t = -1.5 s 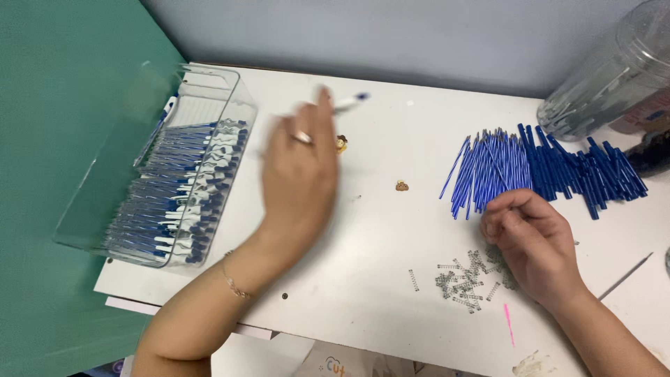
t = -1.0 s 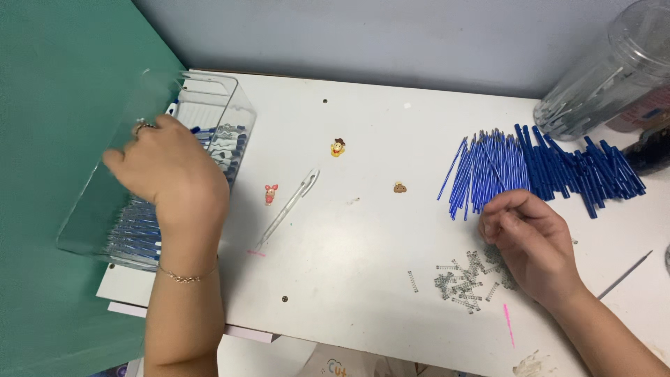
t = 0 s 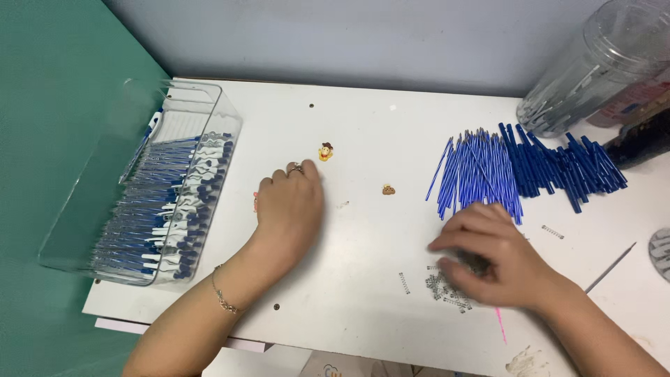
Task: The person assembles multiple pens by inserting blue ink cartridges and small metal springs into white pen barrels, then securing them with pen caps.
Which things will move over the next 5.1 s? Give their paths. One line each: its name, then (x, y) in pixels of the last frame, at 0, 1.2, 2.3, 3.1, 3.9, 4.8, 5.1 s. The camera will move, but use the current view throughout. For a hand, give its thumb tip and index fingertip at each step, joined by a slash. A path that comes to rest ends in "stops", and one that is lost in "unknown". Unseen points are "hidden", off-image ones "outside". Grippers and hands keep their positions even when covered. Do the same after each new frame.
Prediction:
clear pen barrel with white clip: hidden (362, 239) (379, 259) (379, 260) (370, 237) (393, 248) (390, 249)
thin blue ink cartridge: hidden (486, 176) (455, 242) (439, 255) (474, 223) (381, 264) (376, 268)
left hand: (293, 201)/(302, 188) (376, 248)/(390, 251) (404, 261)/(413, 272) (417, 259)/(411, 272) (412, 243)/(409, 233) (396, 223)/(416, 203) (397, 219)/(418, 209)
right hand: (441, 263)/(431, 251) (501, 191)/(502, 192) (476, 236)/(489, 210) (438, 263)/(421, 253) (480, 234)/(453, 225) (483, 225)/(480, 227) (532, 177)/(541, 164)

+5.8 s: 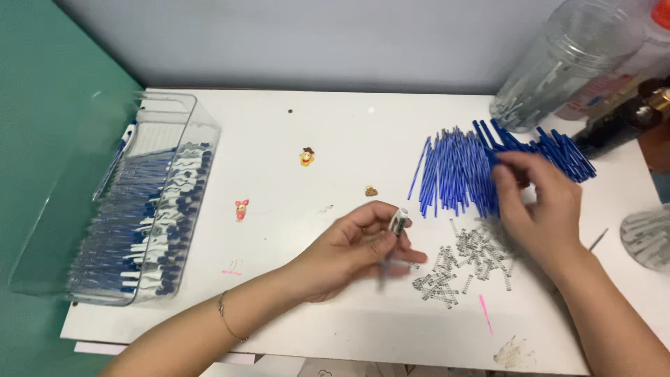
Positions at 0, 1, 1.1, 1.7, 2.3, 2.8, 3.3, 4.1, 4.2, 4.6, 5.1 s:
clear pen barrel with white clip: (392, 246) (409, 287) (411, 290) (411, 285) (410, 276) (415, 272) (409, 277) (408, 286) (408, 286) (415, 281) (416, 281)
dark blue pen plunger tube: (494, 162) (465, 236) (460, 239) (456, 244) (434, 280) (421, 258) (436, 236) (445, 241) (445, 242) (426, 273) (419, 276)
left hand: (393, 239)/(404, 228) (415, 287)/(425, 265) (417, 291)/(427, 266) (420, 296)/(424, 270) (409, 285)/(415, 264) (411, 290)/(412, 264) (412, 285)/(410, 262) (412, 296)/(415, 266) (412, 297)/(415, 267) (413, 297)/(411, 275) (410, 294)/(407, 272)
right hand: (502, 170)/(499, 159) (472, 231)/(457, 237) (468, 234)/(453, 237) (451, 249)/(442, 245) (428, 278)/(413, 268) (417, 271)/(418, 241) (430, 254)/(435, 221) (442, 253)/(450, 221) (442, 254)/(449, 224) (428, 285)/(435, 257) (426, 286)/(425, 265)

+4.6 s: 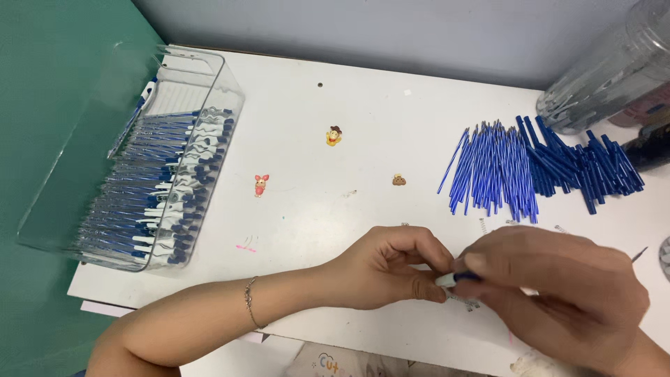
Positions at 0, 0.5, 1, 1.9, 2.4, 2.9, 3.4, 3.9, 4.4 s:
clear pen barrel with white clip: (444, 282) (443, 281) (443, 274) (369, 171) (113, 140) hidden hidden hidden hidden
dark blue pen plunger tube: (466, 276) (458, 279) (457, 265) (410, 172) hidden hidden hidden hidden hidden
small metal spring: hidden hidden hidden (407, 239) (407, 239) (407, 239) (407, 239) (409, 246) (402, 198)
thin blue ink cartridge: hidden hidden hidden hidden hidden hidden hidden (503, 181) (451, 199)
left hand: (439, 298)/(440, 274) (435, 294)/(436, 272) (434, 291)/(433, 266) (385, 182)/(402, 161) (185, 133)/(183, 113) (192, 142)/(175, 126) (380, 221)/(396, 213) (402, 242)/(400, 236) (384, 199)/(401, 191)
right hand: (465, 289)/(478, 261) (464, 291)/(468, 269) (450, 276)/(461, 258) (457, 217)/(458, 179) (457, 207)/(452, 185) (457, 202)/(450, 194) (478, 189)/(473, 171) (497, 169)/(497, 159) (475, 200)/(458, 194)

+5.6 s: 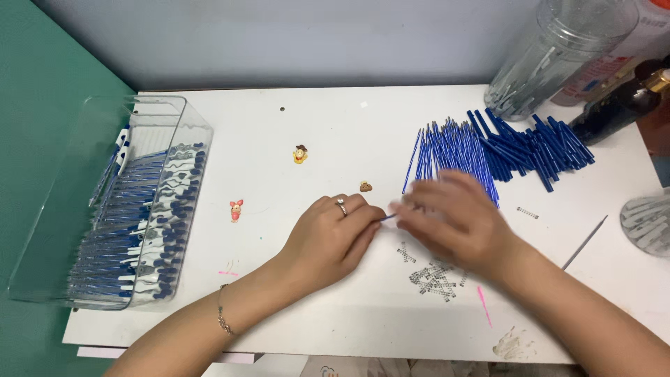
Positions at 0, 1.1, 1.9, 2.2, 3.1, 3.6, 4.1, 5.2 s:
thin blue ink cartridge: (392, 217) (399, 202) (406, 241) (401, 243) (401, 226) (395, 236) (351, 140) (164, 102)
clear plastic jar: (647, 223) (647, 223) (647, 223) (647, 223) (647, 223) hidden hidden (304, 181)
bunch of clear pen barrels: hidden hidden hidden hidden (664, 231) hidden hidden (298, 191)
left hand: (375, 225)/(381, 220) (371, 216)/(375, 214) (369, 230)/(367, 233) (373, 229)/(368, 232) (374, 220)/(370, 225) (371, 215)/(367, 227) (328, 160)/(343, 173) (186, 127)/(199, 134)
right hand: (403, 224)/(394, 217) (527, 100)/(544, 62) (528, 93)/(541, 38) (530, 85)/(544, 30) unknown

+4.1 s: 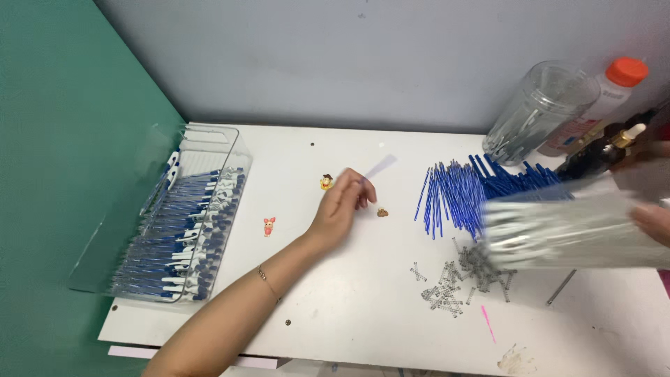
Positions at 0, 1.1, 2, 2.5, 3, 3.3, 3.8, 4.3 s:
thin blue ink cartridge: (377, 170) (234, 129) (230, 138) (243, 151) (270, 147) (268, 151) (278, 152) (242, 152)
clear plastic jar: hidden (338, 201) (321, 188) (332, 184) (343, 171) (342, 165) (345, 162) (311, 138)
bunch of clear pen barrels: hidden (329, 208) (329, 198) (336, 189) (348, 176) (354, 167) (421, 135) (404, 210)
left hand: (357, 185)/(369, 196) (247, 150)/(257, 156) (244, 152)/(249, 156) (266, 164)/(267, 170) (278, 169)/(286, 172) (281, 172)/(297, 170) (292, 173)/(291, 178) (264, 169)/(274, 155)

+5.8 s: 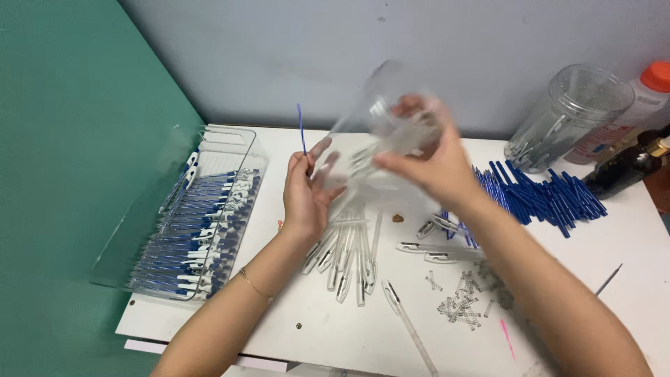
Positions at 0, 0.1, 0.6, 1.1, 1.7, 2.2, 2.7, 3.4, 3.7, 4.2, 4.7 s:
thin blue ink cartridge: (303, 134) (307, 135) (414, 203) (434, 270) (331, 198) (364, 205) (416, 228) (428, 231) (422, 213) (375, 200) (424, 225)
clear plastic jar: (379, 128) (426, 105) (476, 109) stops
clear pen barrel with white clip: (440, 249) (440, 249) (440, 249) (435, 249) (339, 145) (320, 208) (305, 204) stops
clear pen barrel with white clip: (466, 258) (466, 258) (466, 258) (466, 258) (466, 258) (466, 258) (465, 257) (508, 207) (488, 230) (431, 261) (435, 261)
pair of clear pen barrels: (446, 222) (446, 222) (446, 222) (442, 216) (432, 167) (376, 236) (385, 215) (385, 215) hidden hidden hidden
left hand: (307, 159)/(313, 163) (305, 161)/(314, 166) (387, 215)/(391, 222) (399, 262)/(398, 262) (306, 204)/(315, 184) (353, 230)/(345, 229) (381, 247)/(384, 240) (386, 252)/(385, 255) (394, 231)/(413, 234) (388, 224)/(395, 235) (414, 253)/(428, 220)
right hand: (378, 160)/(409, 102) (403, 139)/(450, 82) (466, 151)/(524, 108) (443, 231)/(432, 216) (432, 177)/(431, 173) (381, 269)/(365, 268) (460, 266)/(444, 248) (501, 224)/(489, 209) (485, 237)/(476, 219) (425, 271)/(419, 250) (435, 268)/(431, 254)

